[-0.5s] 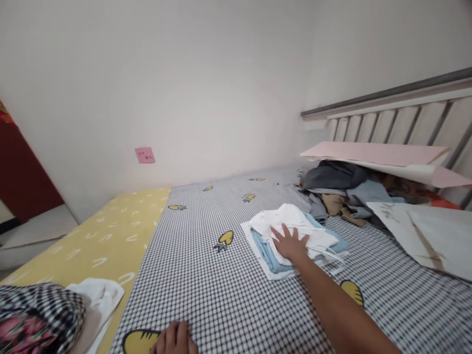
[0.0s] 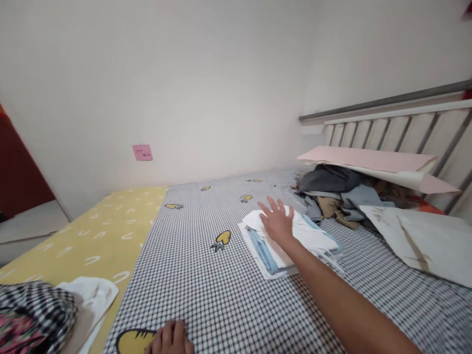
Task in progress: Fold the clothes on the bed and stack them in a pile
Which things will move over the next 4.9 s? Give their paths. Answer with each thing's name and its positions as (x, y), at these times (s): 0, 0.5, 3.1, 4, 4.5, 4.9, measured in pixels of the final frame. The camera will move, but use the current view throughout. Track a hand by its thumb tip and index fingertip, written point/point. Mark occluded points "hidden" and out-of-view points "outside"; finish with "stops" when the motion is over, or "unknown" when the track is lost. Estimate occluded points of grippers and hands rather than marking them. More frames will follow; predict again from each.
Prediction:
pink floral dress with black trim: (13, 334) (13, 334) hidden outside outside outside
right hand: (264, 214)/(260, 204) (251, 233)/(248, 219) unknown

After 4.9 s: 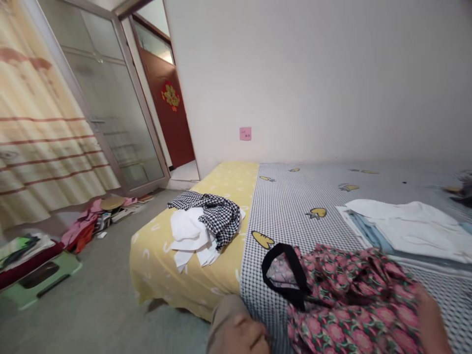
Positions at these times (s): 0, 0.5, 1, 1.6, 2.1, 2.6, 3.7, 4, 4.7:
pink floral dress with black trim: (314, 291) (327, 285) (329, 299) (343, 301) (358, 241) (340, 323) (326, 308) (321, 303) (272, 248)
black-and-white checkered garment: (216, 214) (215, 210) (203, 207) (208, 213) stops
crumpled white garment: (192, 234) (191, 232) (180, 232) (186, 232) stops
left hand: (271, 348)/(273, 345) (241, 231)/(247, 227) (216, 229)/(221, 228) (268, 276)/(274, 277) (267, 276)/(287, 269) (260, 313)/(267, 295) unknown

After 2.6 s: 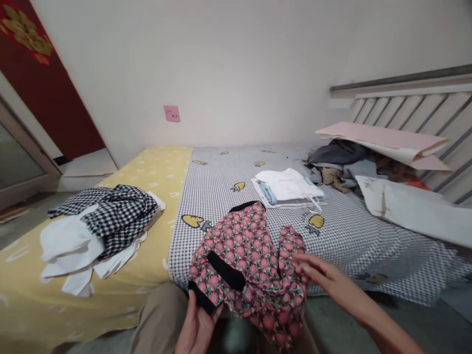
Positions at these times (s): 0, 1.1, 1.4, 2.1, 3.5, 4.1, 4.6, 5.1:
pink floral dress with black trim: (249, 265) (235, 262) (230, 261) (201, 229) (224, 243) (221, 247) (221, 261) (224, 258)

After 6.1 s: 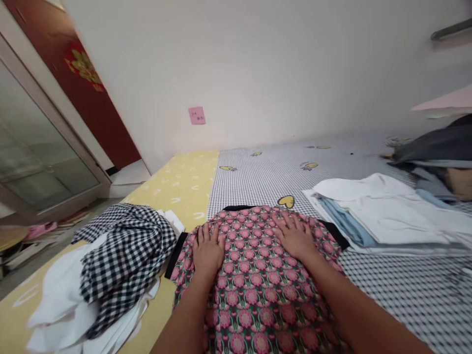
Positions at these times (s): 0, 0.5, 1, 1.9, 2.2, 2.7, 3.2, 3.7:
left hand: (223, 236)/(216, 224) (219, 238)/(213, 225) (214, 297)/(213, 271) outside outside (238, 297)/(240, 273) (239, 297)/(236, 271) (237, 294)/(234, 269)
right hand: (274, 228)/(274, 216) (282, 228)/(282, 215) (313, 280)/(305, 257) outside outside (243, 272)/(240, 252) (238, 222)/(241, 212) (256, 264)/(253, 244)

